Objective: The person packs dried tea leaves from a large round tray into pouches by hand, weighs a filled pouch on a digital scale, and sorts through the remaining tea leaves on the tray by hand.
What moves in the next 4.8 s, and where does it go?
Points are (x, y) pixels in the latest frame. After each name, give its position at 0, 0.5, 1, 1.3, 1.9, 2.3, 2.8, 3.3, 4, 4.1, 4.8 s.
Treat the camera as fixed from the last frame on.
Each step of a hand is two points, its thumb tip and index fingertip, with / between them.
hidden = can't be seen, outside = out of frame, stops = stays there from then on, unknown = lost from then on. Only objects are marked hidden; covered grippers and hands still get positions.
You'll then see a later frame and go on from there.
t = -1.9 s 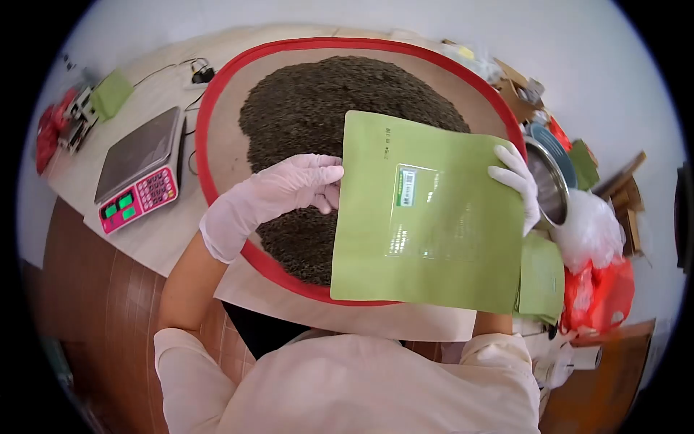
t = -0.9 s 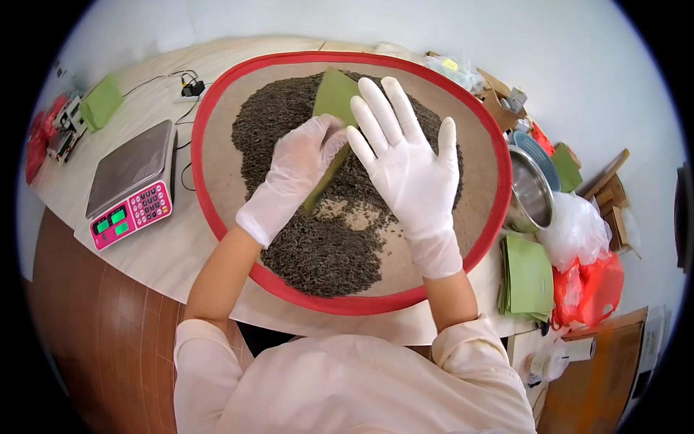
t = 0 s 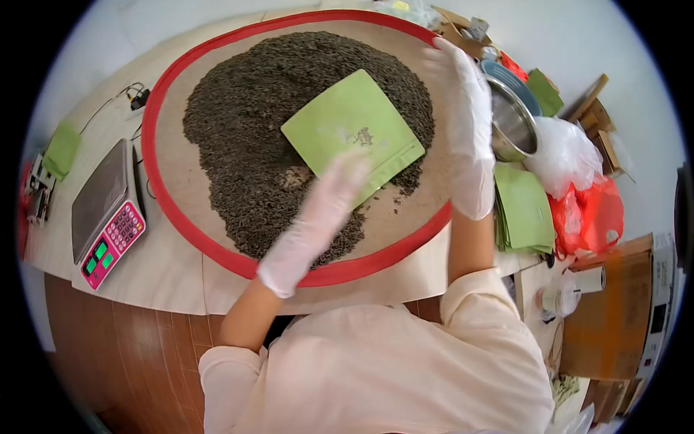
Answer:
green foil-lined tea pouch: (352, 130) (350, 137) (276, 110) (286, 94) (372, 83) (389, 104) (375, 153) (384, 152) (347, 73) (315, 85) (207, 135)
left hand: (367, 165)/(362, 151) (350, 178)/(336, 149) (286, 137)/(273, 139) (290, 109)/(268, 122) (367, 156)/(350, 152) (289, 109)/(245, 60) (311, 124)/(316, 91) (344, 128)/(344, 81) (280, 129)/(296, 68) (245, 115)/(252, 60) (151, 113)/(162, 90)
right hand: (460, 54)/(436, 43) (407, 128)/(410, 131) (343, 117)/(326, 105) (331, 146)/(325, 107) (343, 90)/(338, 78) (360, 103)/(353, 90) (361, 105)/(354, 89) (352, 106)/(344, 88) (304, 47)/(301, 29) (298, 57)/(295, 38) (295, 258)/(256, 213)

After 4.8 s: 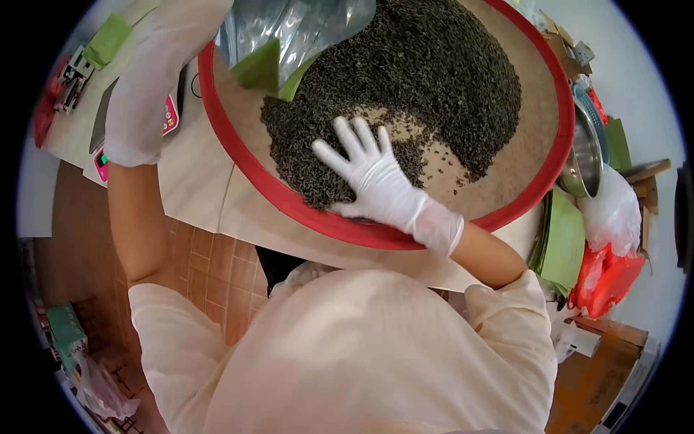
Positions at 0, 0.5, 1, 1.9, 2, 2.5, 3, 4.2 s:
green foil-lined tea pouch: (284, 38) (306, 62) (317, 80) (259, 38) (252, 29) (263, 20) (302, 36) (306, 60)
right hand: (340, 203)/(316, 141) (375, 166)/(365, 139) (381, 22)/(372, 23) (369, 208)/(349, 129) (335, 203)/(299, 147) (347, 177)/(325, 116) (372, 166)/(354, 133) (423, 57)/outside

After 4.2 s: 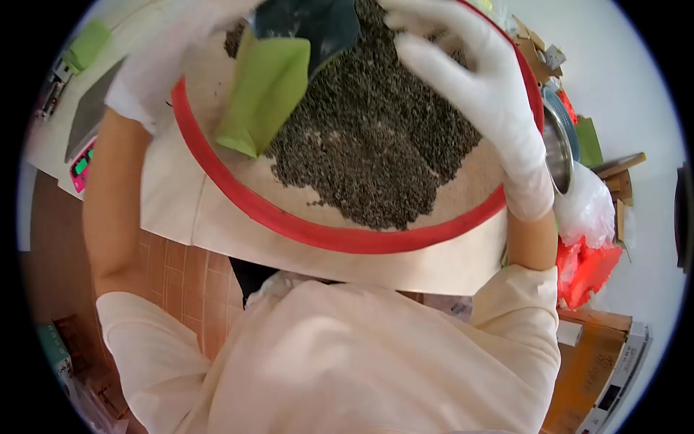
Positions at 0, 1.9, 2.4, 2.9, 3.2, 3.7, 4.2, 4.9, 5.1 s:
green foil-lined tea pouch: (280, 67) (314, 96) (268, 92) (250, 93) (254, 96) (247, 91) (295, 77) (292, 74) (288, 71)
left hand: outside outside/(293, 7) outside/(247, 6) outside/(222, 8) outside/(230, 8) outside/(219, 9) outside (270, 1)/(261, 7) (273, 0)/(266, 8)
right hand: (397, 66)/(388, 9) (361, 16)/(345, 3) (425, 177)/(430, 165) (404, 196)/(407, 194) (335, 210)/(340, 160) (312, 188)/(297, 150) (413, 103)/(395, 104) (364, 9)/outside (303, 107)/(315, 55)

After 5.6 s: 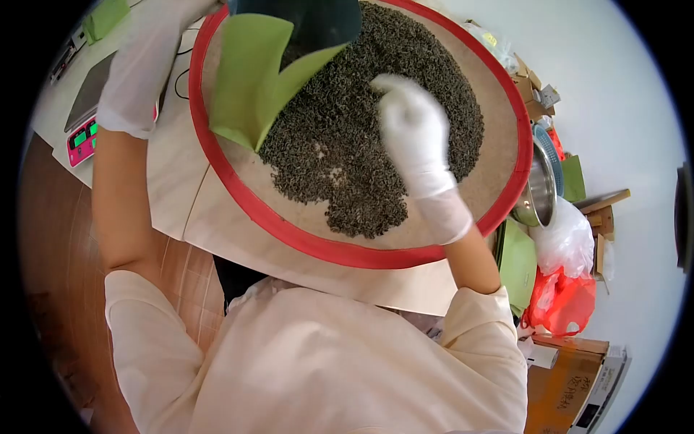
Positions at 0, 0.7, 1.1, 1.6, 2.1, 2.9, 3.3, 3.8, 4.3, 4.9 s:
green foil-lined tea pouch: (273, 60) (278, 84) (281, 73) (320, 79) (322, 91) (241, 65) (238, 72) (251, 68) (314, 78) (259, 44)
left hand: outside outside outside (310, 3)/(306, 4) (324, 2)/(314, 4) outside outside outside outside outside
right hand: (392, 97)/(378, 85) (354, 246)/(351, 191) (339, 189)/(338, 147) (404, 156)/(386, 151) (349, 46)/(355, 19) (354, 158)/(347, 135) (335, 225)/(340, 154) (334, 199)/(319, 172) (458, 34)/(431, 30) (340, 67)/(330, 65)

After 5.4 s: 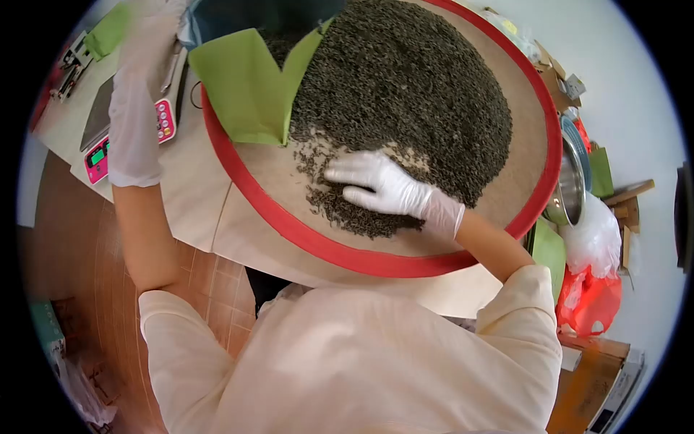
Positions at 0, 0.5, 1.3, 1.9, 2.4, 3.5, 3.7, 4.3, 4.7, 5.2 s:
green foil-lined tea pouch: (255, 63) (260, 77) (287, 77) (323, 97) (312, 92) (247, 86) (251, 80) (290, 50) (135, 13) (111, 65)
left hand: outside outside outside (305, 0)/(313, 4) (291, 5)/(303, 6) (171, 19)/(173, 4) (186, 3)/(188, 3) outside unknown
right hand: (348, 195)/(329, 173) (372, 241)/(357, 178) (384, 197)/(380, 184) (330, 26)/(328, 15) (342, 8)/(352, 52) (335, 203)/(336, 142) (333, 186)/(331, 164) (413, 117)/(407, 121) (399, 164)/(398, 163) (373, 190)/(364, 165)

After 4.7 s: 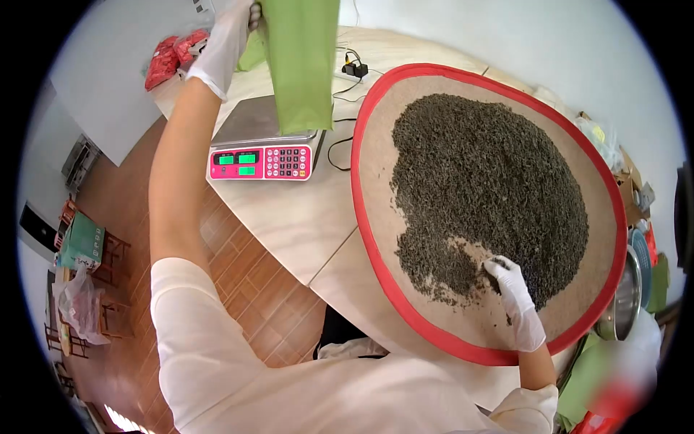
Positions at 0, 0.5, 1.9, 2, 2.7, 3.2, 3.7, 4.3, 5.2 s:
green foil-lined tea pouch: (300, 60) (265, 90) (270, 88) (260, 84) (436, 173) (453, 190) (415, 131) (270, 84) (270, 97)
left hand: outside/(258, 1) (227, 45)/(220, 66) (249, 78)/(248, 88) (246, 79)/(246, 88) (432, 85)/(420, 83) (463, 121)/(448, 135) (376, 35)/(371, 52) (236, 51)/(244, 58) (205, 61)/(212, 66)
right hand: (485, 263)/(484, 263) (459, 280)/(458, 258) (420, 284)/(440, 226) (406, 276)/(410, 228) (446, 270)/(450, 252) (542, 154)/(517, 153) (581, 160)/(566, 155) (507, 259)/(502, 257) (455, 297)/(471, 257)

